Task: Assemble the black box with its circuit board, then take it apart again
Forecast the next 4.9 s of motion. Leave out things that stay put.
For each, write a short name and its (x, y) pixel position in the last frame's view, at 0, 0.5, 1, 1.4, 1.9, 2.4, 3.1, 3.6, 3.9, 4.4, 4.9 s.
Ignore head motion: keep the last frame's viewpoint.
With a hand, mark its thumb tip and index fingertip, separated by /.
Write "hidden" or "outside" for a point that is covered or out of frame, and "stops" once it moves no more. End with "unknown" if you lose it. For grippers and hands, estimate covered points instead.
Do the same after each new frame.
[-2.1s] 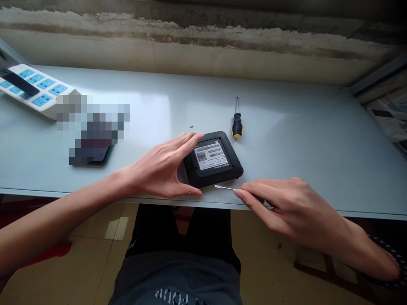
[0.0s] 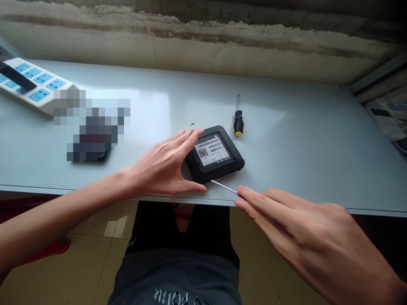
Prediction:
flathead screwdriver with clear blue and red handle: (239, 194) (240, 193) (240, 193) (241, 192) (240, 192) (242, 191) (242, 190) (253, 184) (260, 183) (256, 173) (257, 181)

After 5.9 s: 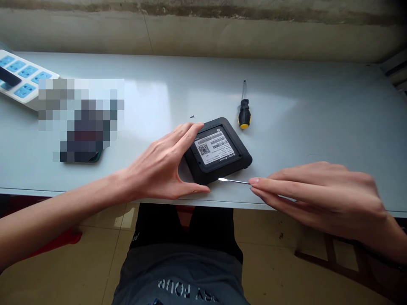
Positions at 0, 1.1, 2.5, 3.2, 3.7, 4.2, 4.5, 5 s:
flathead screwdriver with clear blue and red handle: (262, 186) hidden (335, 122) (255, 105) (253, 118) (246, 135) (265, 105) (251, 119)
left hand: (205, 185)/(207, 127) (206, 184)/(206, 126) (205, 178)/(202, 118) (191, 177)/(214, 106) (193, 178)/(214, 110) (196, 180)/(211, 113) (198, 187)/(208, 111) (195, 180)/(207, 108)

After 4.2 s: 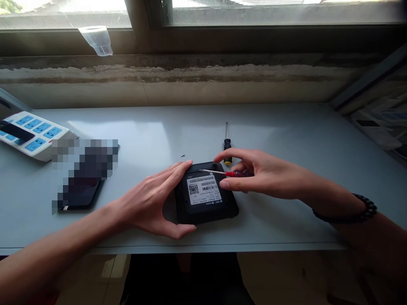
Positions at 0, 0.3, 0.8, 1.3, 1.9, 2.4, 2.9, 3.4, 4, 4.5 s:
black box cover with label: (205, 191) (205, 189) (205, 187) (206, 187) (206, 191) (207, 190) (204, 179) (204, 163) (202, 157) (182, 139)
black box base with green circuit board: (207, 214) (207, 213) (206, 212) (207, 211) hidden hidden (201, 189) stops
flathead screwdriver with clear blue and red handle: (231, 174) (241, 151) (233, 160) (233, 162) (227, 182) (237, 185) (266, 208) (282, 165) (285, 159) (257, 153)
left hand: (190, 221)/(197, 160) (192, 230)/(195, 158) (189, 221)/(193, 155) (191, 217)/(196, 165) (195, 227)/(205, 179) (186, 227)/(203, 209) (186, 223)/(200, 184) (171, 173)/(184, 159) (171, 164)/(186, 160) (160, 147)/(168, 145)
right hand: (217, 187)/(214, 168) (218, 160)/(225, 167) (216, 168)/(217, 169) (215, 186)/(232, 174) (225, 222)/(232, 197) (236, 212)/(227, 199) (231, 192)/(262, 210) (228, 166)/(269, 182) (227, 166)/(268, 181) (248, 137)/(262, 150)

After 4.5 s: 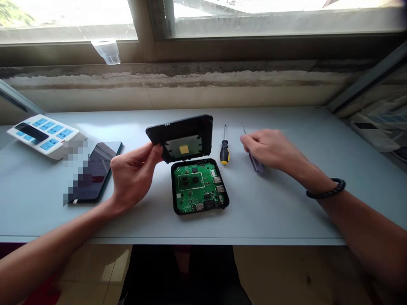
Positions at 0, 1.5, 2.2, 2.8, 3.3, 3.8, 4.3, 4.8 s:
black box cover with label: (181, 140) (172, 139) (168, 133) (196, 124) (209, 125) (206, 132) (214, 125) (221, 120)
left hand: (162, 147)/(169, 146) (157, 140)/(159, 145) (150, 134)/(153, 136) (176, 116)/(183, 128) (160, 140)/(160, 145) (169, 144)/(173, 150) (191, 151)/(188, 146) (204, 231)/(210, 159)
right hand: (244, 139)/(257, 150) (229, 138)/(241, 146) (241, 116)/(245, 135) (199, 116)/(213, 128) (217, 120)/(224, 131) (215, 126)/(220, 136) (223, 121)/(228, 130) (230, 116)/(234, 125)

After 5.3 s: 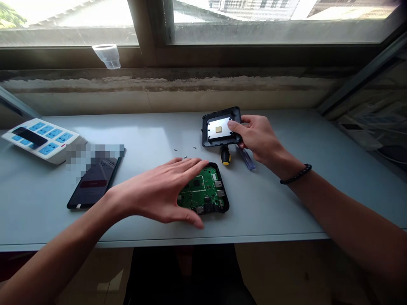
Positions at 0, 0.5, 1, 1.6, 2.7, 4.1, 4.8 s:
black box cover with label: (221, 127) (223, 126) (227, 124) (219, 130) hidden (202, 144) (203, 143)
left hand: (204, 222)/(211, 164) (191, 152)/(195, 146) (196, 153)/(201, 154) (183, 152)/(183, 160) (180, 143)/(185, 148) (182, 147)/(187, 146) (175, 136)/(184, 135)
right hand: (223, 122)/(229, 129) (228, 121)/(232, 127) (232, 119)/(237, 126) (222, 122)/(228, 130) unknown

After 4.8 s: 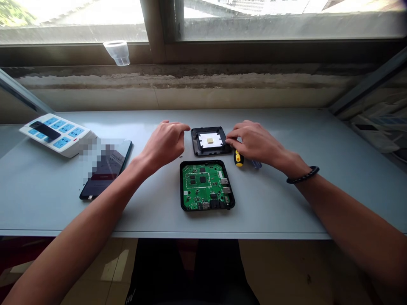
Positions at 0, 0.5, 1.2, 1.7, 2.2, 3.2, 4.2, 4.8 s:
left hand: (182, 133)/(190, 133) (187, 135)/(195, 137) (189, 141)/(195, 142) (188, 143)/(195, 146) (190, 135)/(198, 136) (187, 146)/(191, 150) (196, 158)/(196, 161) (210, 220)/(216, 154)
right hand: (227, 140)/(229, 148) (229, 139)/(232, 148) (230, 141)/(233, 147) (217, 166)/(211, 142) (213, 211)/(195, 166) (222, 182)/(229, 186) (235, 181)/(246, 181) (236, 185)/(247, 183)

